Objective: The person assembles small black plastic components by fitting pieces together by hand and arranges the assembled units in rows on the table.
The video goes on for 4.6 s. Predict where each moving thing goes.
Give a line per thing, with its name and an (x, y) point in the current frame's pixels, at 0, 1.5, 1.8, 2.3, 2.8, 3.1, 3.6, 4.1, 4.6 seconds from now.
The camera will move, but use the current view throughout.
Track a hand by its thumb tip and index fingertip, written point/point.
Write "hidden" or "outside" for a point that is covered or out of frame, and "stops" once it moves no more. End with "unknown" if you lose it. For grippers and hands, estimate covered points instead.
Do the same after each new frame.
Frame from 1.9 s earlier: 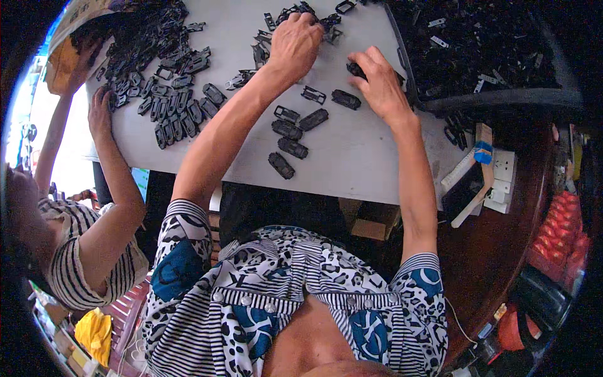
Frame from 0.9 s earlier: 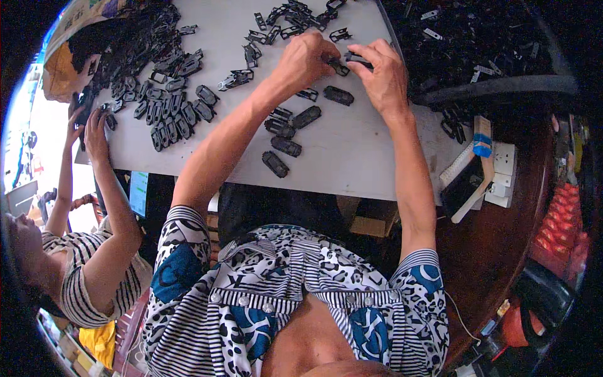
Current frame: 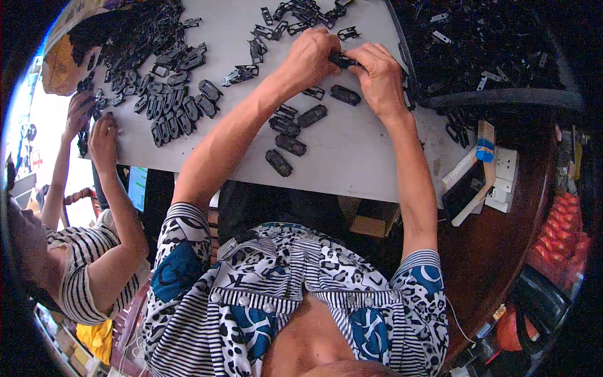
black oval plastic buckle: (279, 162) (279, 162) (279, 162) (279, 162) (279, 162) (279, 162) (279, 162) (277, 148) (224, 150)
black oval plastic buckle: (290, 145) (290, 145) (290, 145) (290, 145) (290, 145) (290, 145) (290, 145) (288, 139) (237, 148)
black oval plastic buckle: (285, 126) (285, 126) (285, 126) (285, 126) (285, 126) (285, 126) (285, 126) (285, 126) (238, 132)
black oval plastic buckle: (312, 116) (313, 92) (295, 88) (265, 61) (296, 89) (302, 104) (296, 110) (296, 110) (254, 126)
black oval plastic buckle: (345, 95) (346, 93) (331, 97) (329, 100) (326, 105) (326, 105) (326, 105) (297, 109) (260, 131)
black oval plastic buckle: (343, 60) (351, 82) (335, 83) (338, 84) (338, 84) (338, 84) (327, 86) (308, 92) (276, 115)
dark slotted clip insert: (314, 92) (314, 92) (314, 92) (314, 92) (354, 72) stops
left hand: (333, 66)/(334, 51) (303, 94)/(311, 78) (288, 93)/(293, 77) (262, 69)/(262, 53) (292, 96)/(295, 78) (295, 102)/(302, 88) (276, 152)/(268, 113) (286, 161)/(298, 140) (244, 165)/(243, 146)
right hand: (351, 67)/(348, 54) (348, 101)/(356, 75) (336, 95)/(340, 78) (285, 96)/(279, 87) (360, 84)/(364, 71) (362, 83)/(366, 69) (330, 98)/(334, 79) (312, 103)/(317, 86) (277, 127)/(286, 112)

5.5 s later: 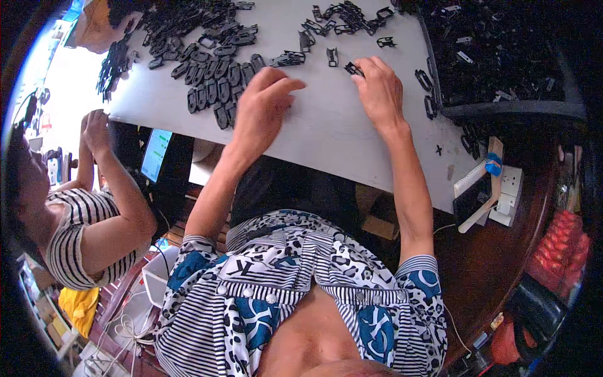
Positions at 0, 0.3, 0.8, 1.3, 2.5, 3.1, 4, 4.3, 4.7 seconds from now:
dark slotted clip insert: (387, 79) (387, 79) (387, 79) (387, 79) (387, 79) (378, 83) (364, 89) (359, 89) (357, 91)
dark slotted clip insert: (354, 70) (352, 106) (347, 108) (348, 108) (352, 115) hidden hidden hidden hidden
black oval plastic buckle: (430, 107) (430, 107) (415, 102) (382, 109) (355, 117) (351, 120) stops
black oval plastic buckle: (424, 81) (424, 81) (424, 81) (424, 81) (424, 81) (409, 82) (381, 82) (366, 89) (362, 92)
left hand: (289, 100)/(302, 84) (346, 113)/(358, 97) (339, 116)/(350, 97) (336, 115)/(342, 97) (343, 121)/(351, 107) (375, 85)/(379, 79) (354, 90)/(360, 74) (349, 97)/(354, 79) (350, 98)/(355, 82)
right hand: (357, 76)/(360, 66) (354, 103)/(353, 99) (417, 108)/(417, 104) (381, 111)/(387, 98) (361, 125)/(365, 119) (412, 87)/(414, 79) (379, 97)/(383, 78) (371, 98)/(372, 83) (372, 101)/(370, 89)

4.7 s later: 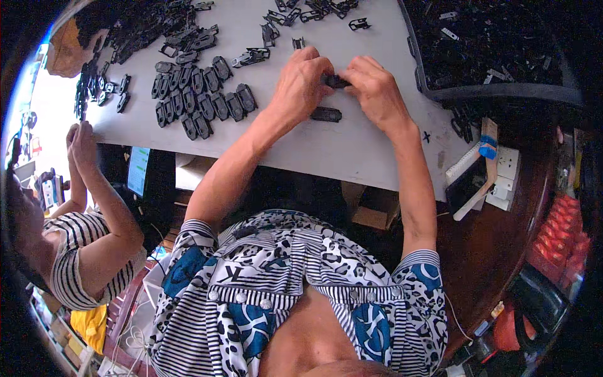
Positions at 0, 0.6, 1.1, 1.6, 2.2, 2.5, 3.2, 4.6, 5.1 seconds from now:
black oval plastic buckle: (336, 82) (331, 93) stops
black oval plastic buckle: hidden hidden hidden hidden (351, 53) (357, 62) (334, 47) (337, 89) (337, 89)
left hand: (326, 89)/(329, 71) (300, 62)/(308, 52) (310, 69)/(320, 56) (334, 59)/(334, 56) (319, 72)/(320, 57) (317, 73)/(321, 59) (336, 51)/(335, 49) (272, 36)/(263, 27) (283, 36)/(291, 30)
right hand: (350, 90)/(346, 78) (413, 7)/(426, 1) (396, 7)/(415, 6) (375, 33)/(386, 15) (356, 56)/(355, 49) (366, 53)/(362, 44) (341, 58)/(343, 38) (357, 51)/(359, 43) (350, 51)/(349, 43)

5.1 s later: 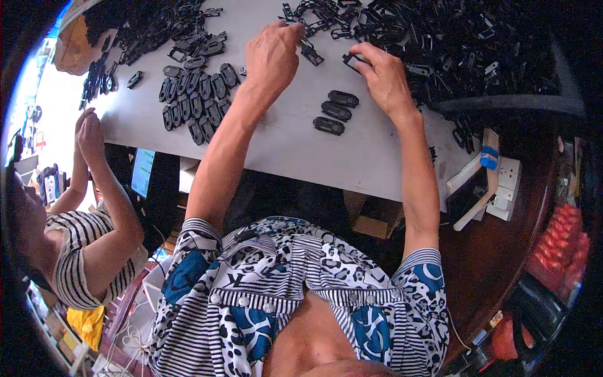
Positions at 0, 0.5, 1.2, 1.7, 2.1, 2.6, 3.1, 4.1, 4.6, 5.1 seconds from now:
dark slotted clip insert: (311, 55) (327, 60) (337, 71) hidden hidden hidden hidden hidden hidden hidden
black oval plastic buckle: (356, 62) (356, 67) (343, 71) (344, 114) stops
dark slotted clip insert: hidden hidden hidden (311, 47) (334, 59) (334, 60) (329, 62) (338, 71) hidden hidden
black oval plastic buckle: hidden hidden hidden hidden hidden hidden (365, 64) (341, 73) (347, 99) (347, 99)
dark slotted clip insert: hidden hidden hidden hidden hidden hidden hidden (266, 64) (275, 51) (284, 27)
left hand: (290, 45)/(299, 40) (323, 61)/(325, 51) (329, 75)/(333, 62) (296, 51)/(317, 40) (330, 64)/(332, 56) (331, 62)/(340, 53) (324, 64)/(327, 49) (331, 75)/(336, 57) (256, 54)/(259, 47) (287, 36)/(286, 21)
right hand: (355, 62)/(355, 54) (356, 75)/(361, 62) (353, 77)/(350, 62) (357, 89)/(361, 84) (377, 51)/(382, 47) (371, 59)/(381, 52) (363, 72)/(371, 60) (357, 74)/(355, 69) (360, 76)/(364, 65) (357, 46)/(358, 29)

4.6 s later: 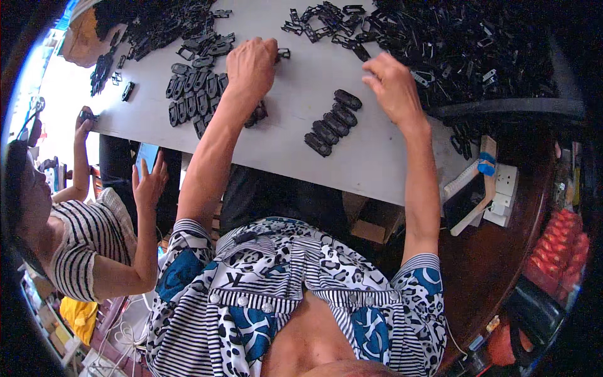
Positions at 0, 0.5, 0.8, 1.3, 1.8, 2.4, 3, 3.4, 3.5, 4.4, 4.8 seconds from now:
dark slotted clip insert: (282, 54) (291, 31) (312, 42) (322, 51) (345, 67) (347, 77) (346, 75) hidden hidden hidden hidden
black oval plastic buckle: hidden hidden hidden hidden (363, 46) (357, 53) (354, 76) (354, 81) (355, 83) (351, 99) (351, 99)
dark slotted clip insert: hidden hidden hidden hidden hidden hidden hidden hidden hidden (341, 51) (356, 47)
left hand: (263, 56)/(267, 49) (294, 40)/(293, 26) (315, 46)/(312, 39) (319, 38)/(319, 43) (343, 75)/(348, 64) (349, 56)/(346, 52) (337, 81)/(341, 67) (333, 70)/(340, 64) (328, 66)/(335, 60) (336, 47)/(339, 38) (348, 54)/(356, 41)
right hand: (362, 81)/(366, 71) (360, 52)/(362, 35) (347, 43)/(345, 26) (347, 26)/(345, 23) (359, 54)/(361, 37) (351, 63)/(356, 41) (358, 82)/(362, 70) (358, 86)/(363, 81) (357, 87)/(364, 83) (348, 55)/(350, 47) (357, 48)/(360, 46)

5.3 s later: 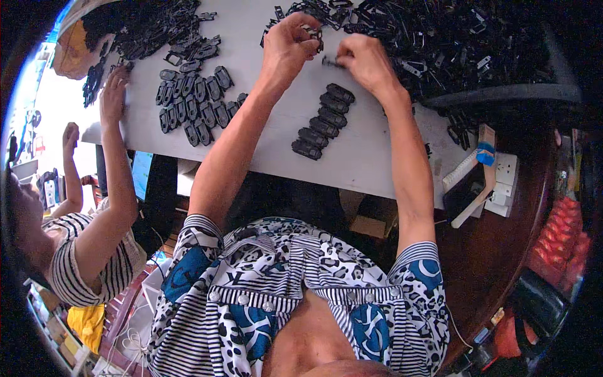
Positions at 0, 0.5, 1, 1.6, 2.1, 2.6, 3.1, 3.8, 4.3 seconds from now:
dark slotted clip insert: (314, 36) (333, 53) (322, 48) (310, 49) (321, 54) (332, 60) (332, 60) (337, 66) (338, 64)
black oval plastic frame: hidden (386, 99) (359, 61) (338, 65) (355, 49) (350, 45) (352, 50) (362, 55) (349, 64)
left hand: (317, 41)/(321, 31) (333, 59)/(339, 49) (327, 54)/(325, 46) (318, 55)/(312, 45) (320, 56)/(323, 52) (320, 59)/(328, 54) (326, 62)/(332, 52) (330, 69)/(342, 53) (333, 73)/(333, 56)
right hand: (343, 57)/(341, 49) (396, 99)/(395, 91) (357, 57)/(362, 52) (340, 58)/(344, 46) (351, 56)/(358, 47) (347, 52)/(357, 52) (351, 56)/(354, 43) (362, 63)/(369, 48) (349, 71)/(352, 57)

